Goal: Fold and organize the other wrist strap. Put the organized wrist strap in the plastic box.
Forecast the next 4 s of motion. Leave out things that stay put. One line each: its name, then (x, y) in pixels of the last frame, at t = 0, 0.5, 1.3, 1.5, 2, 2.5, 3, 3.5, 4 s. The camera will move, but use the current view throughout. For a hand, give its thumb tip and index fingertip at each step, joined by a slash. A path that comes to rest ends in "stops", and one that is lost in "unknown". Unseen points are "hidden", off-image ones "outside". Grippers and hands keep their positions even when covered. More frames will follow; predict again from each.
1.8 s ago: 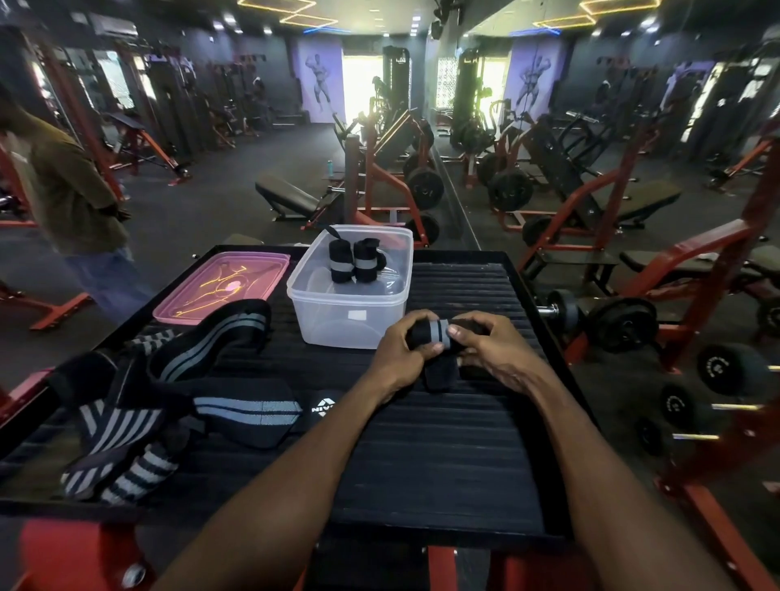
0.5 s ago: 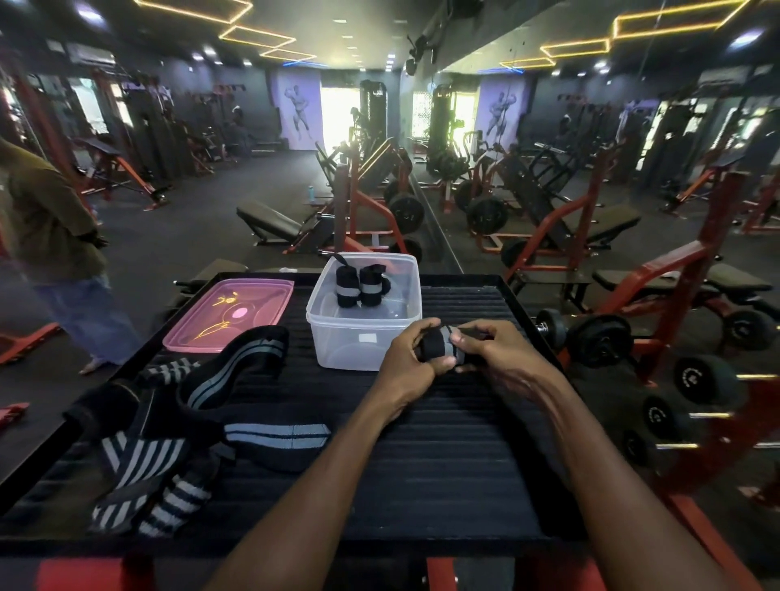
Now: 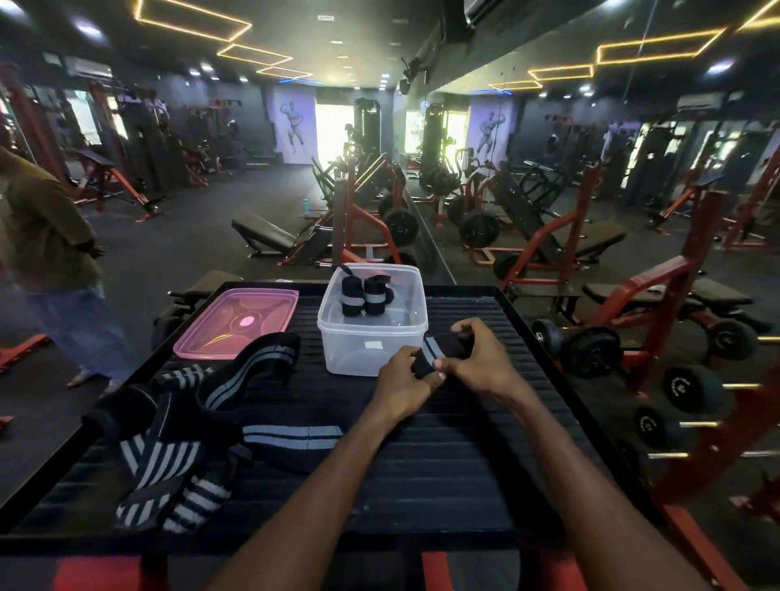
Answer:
black wrist strap with two grey stripes: (241, 412) (241, 412) (271, 432) (265, 434) (299, 403) (354, 415) (374, 410) stops
left hand: (446, 378)/(431, 359) (378, 372)/(383, 378) (288, 352)/(274, 322) (295, 347)/(281, 338) (348, 329)/(344, 331) (375, 337)/(387, 340) (378, 312)/(393, 323) (369, 325)/(367, 328) (363, 340)/(362, 331)
right hand: (436, 364)/(452, 335) (423, 375)/(446, 333) (420, 348)/(451, 312) (364, 339)/(363, 336) (355, 339)/(357, 336) (373, 311)/(362, 306) (377, 315)/(367, 314) (372, 326)/(372, 331) (372, 334)/(376, 336)

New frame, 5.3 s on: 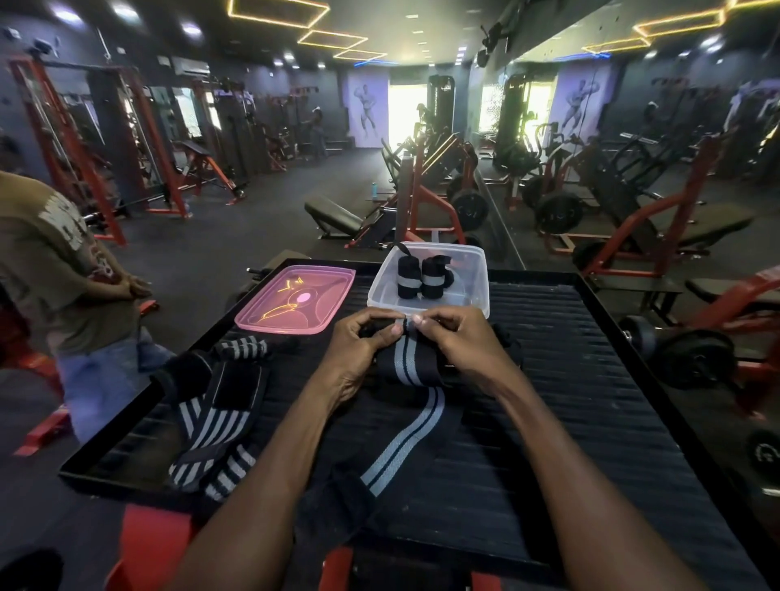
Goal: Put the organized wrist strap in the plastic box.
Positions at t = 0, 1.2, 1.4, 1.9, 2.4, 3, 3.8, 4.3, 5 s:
black wrist strap with two grey stripes: (420, 396) (413, 409) (406, 409) (403, 408) (398, 403) (395, 398) (388, 397) (396, 403) (394, 402)
left hand: (403, 333)/(404, 320) (406, 324)/(405, 319) (400, 329)/(400, 317) (403, 337)/(402, 318) (403, 338)/(404, 323) (406, 335)/(404, 324) (396, 310)/(409, 335) (397, 321)/(414, 331) (398, 341)/(401, 343)
right hand: (416, 321)/(410, 319) (418, 331)/(416, 316) (414, 323)/(413, 321) (414, 323)/(409, 326) (414, 322)/(411, 320) (419, 318)/(412, 324) (412, 319)/(409, 329) (414, 325)/(428, 337) (399, 348)/(403, 353)

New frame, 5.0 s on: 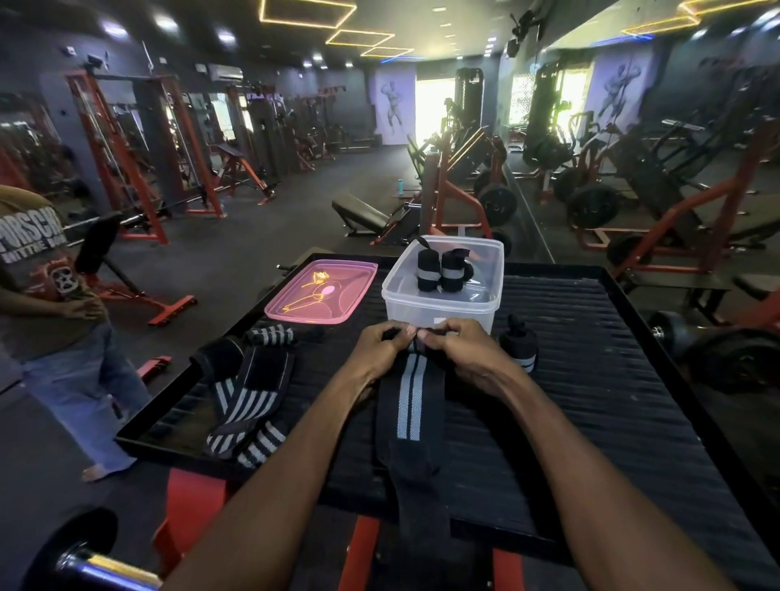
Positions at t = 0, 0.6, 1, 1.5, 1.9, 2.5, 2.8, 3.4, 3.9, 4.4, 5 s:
black wrist strap with two grey stripes: (411, 388) (414, 376) (416, 367) (416, 361) (415, 356) (412, 347) (416, 342) (407, 348) (411, 344) (411, 337) (406, 327)
left hand: (414, 330)/(418, 332) (411, 342)/(412, 328) (411, 330)/(416, 329) (414, 340)/(412, 327) (414, 352)/(410, 330) (414, 343)/(418, 331) (408, 334)/(414, 327) (403, 339)/(414, 334) (405, 334)/(409, 324) (405, 335)/(401, 322) (399, 334)/(402, 313)
right hand: (415, 336)/(419, 342) (417, 337)/(418, 325) (419, 343)/(418, 312) (421, 334)/(418, 323) (418, 337)/(419, 337) (421, 330)/(420, 334) (419, 335)/(418, 324) (419, 327)/(432, 335) (414, 342)/(419, 332) (415, 328)/(413, 322) (414, 321)/(411, 309)

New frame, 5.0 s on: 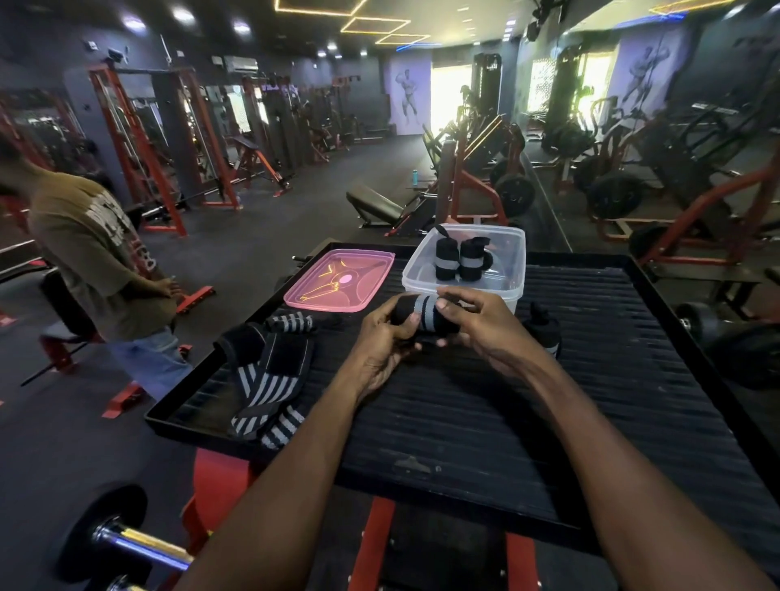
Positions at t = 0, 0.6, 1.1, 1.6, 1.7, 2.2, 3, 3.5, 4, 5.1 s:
black wrist strap with two grey stripes: (544, 333) (544, 333) (544, 333) (544, 333) (544, 333) (544, 333) (544, 333) (544, 333) (544, 336) (458, 270)
black wrist strap with two grey stripes: (428, 313) (436, 300) (429, 302) (441, 258) (440, 246) (436, 270) (430, 260) (431, 267) stops
left hand: (419, 321)/(423, 300) (419, 301)/(411, 282) (394, 270)/(396, 266) (414, 273)/(410, 266) (417, 273)/(412, 266) (414, 272)/(414, 263) (412, 270)/(417, 266) (418, 273)/(419, 274) (422, 270)/(419, 272) (409, 264)/(416, 262)
right hand: (435, 308)/(432, 296) (431, 306)/(428, 300) (420, 326)/(430, 291) (424, 266)/(446, 234) (424, 254)/(449, 225) (431, 275)/(440, 259) (433, 272)/(441, 260) (527, 257)/(534, 265) (532, 340)/(547, 336) (451, 268)/(459, 257)

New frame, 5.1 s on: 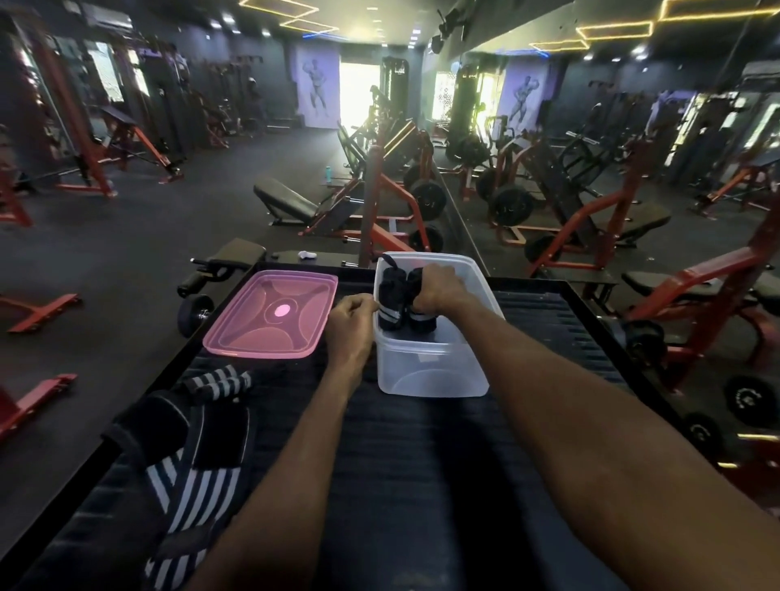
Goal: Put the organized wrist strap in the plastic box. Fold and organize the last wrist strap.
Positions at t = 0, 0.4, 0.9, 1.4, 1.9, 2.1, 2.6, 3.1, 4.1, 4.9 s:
black wrist strap with four grey stripes: (205, 496) (205, 496) (205, 496) (203, 493) (282, 467) (325, 430) (359, 432) (389, 443) (373, 500) (325, 482)
black wrist strap with four grey stripes: (158, 453) (158, 453) (158, 453) (158, 453) (158, 453) (158, 453) (217, 440) (189, 443) stops
left hand: (372, 303)/(379, 301) (372, 302)/(379, 301) (315, 328)/(327, 333) (223, 415)/(200, 405) (255, 373)/(258, 364) (259, 404)/(260, 402) (270, 448)/(246, 410) (290, 389)/(295, 403) (354, 357)/(360, 376) (339, 370)/(354, 379)
right hand: (413, 303)/(420, 289) (420, 300)/(427, 291) (353, 282)/(353, 284) (276, 401)/(275, 407) (302, 380)/(290, 383) (330, 383)/(310, 374) (338, 386)/(320, 380) (362, 411)/(333, 383) (356, 356)/(355, 365) (351, 352)/(356, 354)

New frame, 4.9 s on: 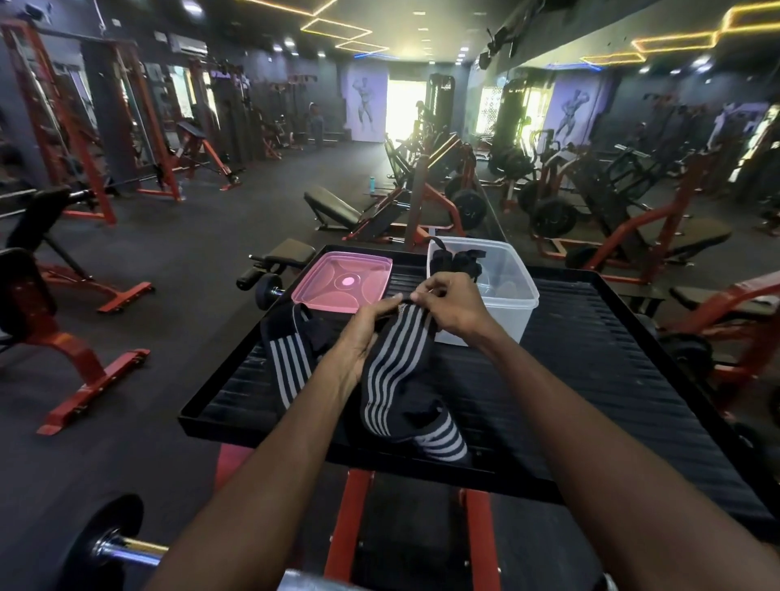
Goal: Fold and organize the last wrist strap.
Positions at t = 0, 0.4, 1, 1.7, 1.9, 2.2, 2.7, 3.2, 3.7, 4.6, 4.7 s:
left hand: (405, 305)/(415, 313) (388, 306)/(392, 308) (389, 312)/(388, 312) (390, 321)/(391, 314) (391, 320)/(391, 313) (389, 319)/(389, 311) (386, 325)/(386, 314) (386, 325)/(385, 315) (391, 324)/(391, 314) stops
right hand: (412, 297)/(416, 299) (397, 310)/(396, 306) (400, 317)/(397, 310) (399, 316)/(395, 311) (401, 313)/(398, 312) (398, 316)/(396, 314) (401, 312)/(397, 315) (401, 317)/(396, 319) (402, 317)/(399, 317) (401, 318)/(399, 312) (403, 320)/(401, 309)

